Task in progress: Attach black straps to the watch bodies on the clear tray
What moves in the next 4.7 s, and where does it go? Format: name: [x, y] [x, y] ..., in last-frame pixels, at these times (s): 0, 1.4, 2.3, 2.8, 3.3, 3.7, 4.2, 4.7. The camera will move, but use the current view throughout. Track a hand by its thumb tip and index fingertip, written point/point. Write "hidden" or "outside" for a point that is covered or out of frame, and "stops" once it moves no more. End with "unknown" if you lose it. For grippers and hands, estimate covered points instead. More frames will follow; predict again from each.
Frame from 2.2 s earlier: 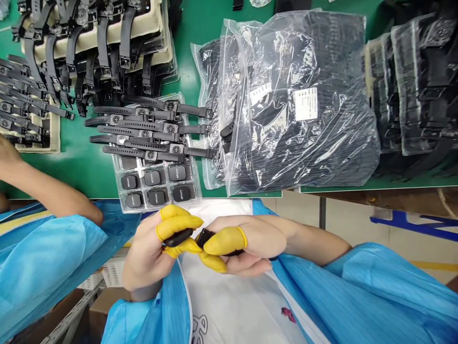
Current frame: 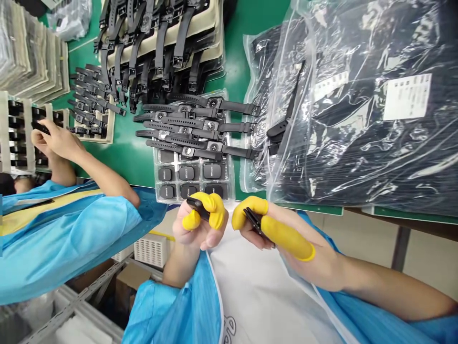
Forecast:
black watch body: [197, 205] [222, 211] [222, 210] [224, 208] [222, 206] [221, 208] [209, 201] [152, 188]
black perforated strap: [256, 224] [246, 220] [243, 216] [241, 214] [238, 213] [237, 212] [252, 226] [191, 203]
left hand: [195, 217]/[212, 216] [222, 211]/[238, 195] [222, 209]/[234, 193] [225, 217]/[237, 191] [223, 216]/[235, 193] [220, 219]/[236, 199] [218, 208]/[214, 198] [163, 187]/[159, 179]
right hand: [266, 215]/[253, 238] [237, 226]/[242, 234] [237, 216]/[238, 225] [235, 206]/[240, 220] [231, 206]/[236, 217] [228, 212]/[234, 222] [229, 198]/[231, 211] [232, 213]/[235, 210]

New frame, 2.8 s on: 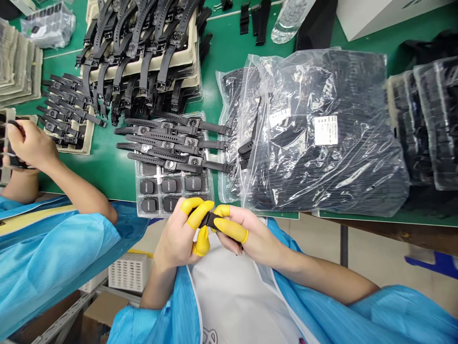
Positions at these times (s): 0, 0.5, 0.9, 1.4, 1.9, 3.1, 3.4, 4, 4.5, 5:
black watch body: [204, 220] [202, 218] [201, 220] [191, 214] [134, 203] [200, 213] [197, 214] [144, 176] [144, 173] [144, 170]
black perforated strap: [218, 226] [216, 224] [215, 224] [228, 236] [173, 217] hidden hidden [105, 172] [123, 169] [123, 169]
black buckle strap: hidden hidden hidden hidden [221, 219] [215, 222] [212, 220] [149, 192] [152, 189] [152, 189]
left hand: [205, 229]/[214, 204] [203, 228]/[213, 206] [200, 232]/[214, 211] [198, 220]/[195, 210] [145, 202]/[141, 194] [206, 223]/[215, 200] [193, 226]/[201, 201] [124, 177]/[132, 175] [163, 183]/[168, 183] [190, 192]/[195, 196]
right hand: [213, 218]/[218, 231] [210, 218]/[215, 229] [207, 224]/[213, 233] [208, 210]/[210, 223] [212, 224]/[214, 222] [207, 213]/[214, 223] [200, 223]/[208, 222] [170, 178]/[169, 173] [224, 163]/[218, 157] [257, 169]/[247, 166]

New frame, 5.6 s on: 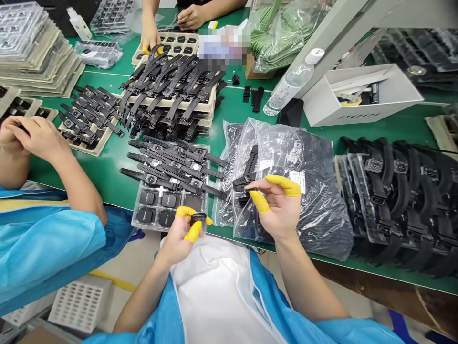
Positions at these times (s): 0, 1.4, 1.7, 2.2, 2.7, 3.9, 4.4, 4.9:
black watch body: [199, 218] [203, 225] [203, 226] [202, 227] [192, 225] [198, 226] [200, 225] [202, 227]
black perforated strap: [254, 189] [215, 241] [216, 239] [218, 243] [219, 244] [201, 242] [203, 243] [196, 245]
left hand: [199, 222]/[196, 219] [197, 231]/[212, 217] [198, 231]/[212, 217] [202, 235]/[213, 221] [197, 231]/[200, 218] [189, 233]/[208, 215] [192, 232]/[209, 215] [200, 235]/[212, 215]
right hand: [253, 191]/[262, 182] [210, 234]/[209, 239] [210, 230]/[209, 235] [206, 228]/[209, 235] [204, 226]/[203, 231] [202, 232]/[204, 236] [207, 229]/[206, 234] [206, 227]/[206, 233]

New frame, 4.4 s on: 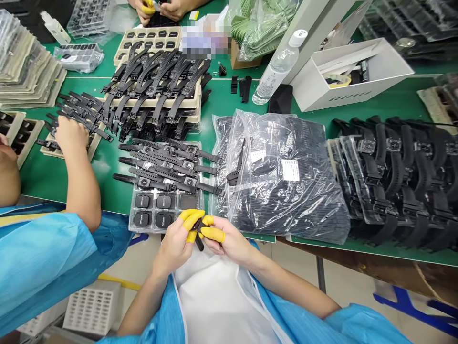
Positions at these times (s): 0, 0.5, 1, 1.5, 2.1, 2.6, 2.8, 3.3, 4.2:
black watch body: [196, 225] [198, 226] [191, 222] [187, 202] stops
black watch body: [164, 202] [164, 202] [164, 202] hidden hidden hidden hidden [158, 207] [197, 226]
black perforated strap: [199, 243] [193, 246] [186, 249] [161, 193] [164, 190] stops
black buckle strap: [209, 230] [208, 230] [208, 227] [205, 208] stops
black perforated strap: hidden hidden hidden hidden hidden [254, 166] [253, 166] [267, 182] [213, 241]
left hand: [189, 232]/[203, 214] [196, 234]/[206, 214] [185, 231]/[194, 208] [160, 198]/[172, 197] [161, 208]/[163, 202] [159, 211]/[163, 206] [161, 210]/[162, 205] [160, 212]/[164, 204] [192, 232]/[204, 216]
right hand: [201, 228]/[202, 233] [201, 227]/[202, 232] [195, 233]/[199, 230] [213, 210]/[211, 211] [224, 189]/[216, 181] [260, 171]/[267, 163] [252, 164]/[269, 165] [255, 187]/[257, 184] [203, 234]/[203, 238]

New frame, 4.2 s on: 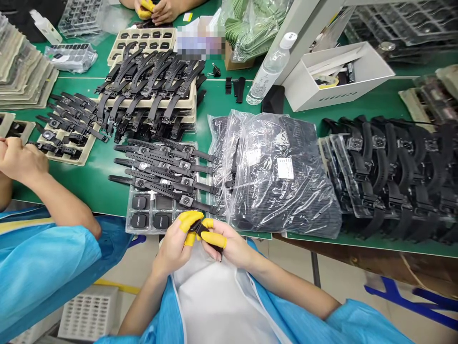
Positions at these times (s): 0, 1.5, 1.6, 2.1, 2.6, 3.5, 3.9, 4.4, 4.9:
black watch body: [195, 226] [147, 222] [139, 220] [195, 222] [196, 225] [196, 229] [193, 231] [163, 206] [165, 202]
black perforated strap: [212, 241] [176, 230] [171, 231] [202, 250] [197, 245] hidden hidden [139, 208] [139, 194]
black buckle strap: hidden [206, 236] [206, 236] [202, 233] [211, 237] [211, 239] [206, 234] [184, 213] [182, 209]
left hand: [190, 233]/[202, 216] [153, 225]/[145, 219] [140, 219]/[133, 218] [189, 232]/[201, 213] [188, 231]/[202, 213] [195, 239]/[204, 219] [192, 241]/[201, 219] [137, 216]/[150, 210] [144, 198]/[146, 196]
right hand: [201, 234]/[201, 238] [190, 239]/[195, 251] [190, 239]/[196, 251] [194, 235]/[197, 237] [200, 228]/[201, 234] [198, 233]/[201, 235] [194, 233]/[197, 237] [191, 223]/[192, 224] [195, 200]/[193, 194]

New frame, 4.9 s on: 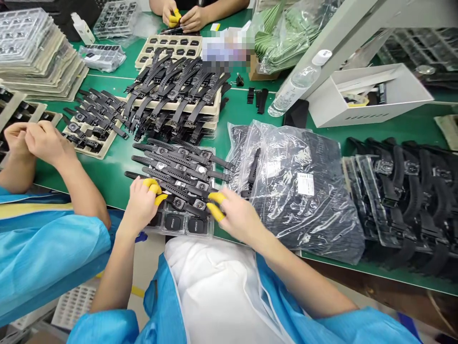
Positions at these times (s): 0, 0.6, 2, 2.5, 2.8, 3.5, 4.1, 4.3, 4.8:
black perforated strap: hidden [253, 157] [215, 237] [217, 242] [225, 251] [215, 253] [207, 255] [207, 252] hidden
left hand: [157, 196]/[159, 195] [146, 207]/[150, 205] [198, 236]/[209, 218] [200, 239]/[212, 222] [200, 233]/[199, 225] [196, 236]/[210, 220] [195, 240]/[212, 225] [199, 241]/[212, 222] [203, 244]/[216, 226]
right hand: [210, 204]/[207, 198] [252, 162]/[255, 158] [210, 235]/[210, 238] [208, 238]/[207, 240] [209, 232]/[207, 235] [204, 242]/[206, 246] [207, 244]/[211, 247] [210, 238]/[213, 245] [210, 239]/[210, 243]

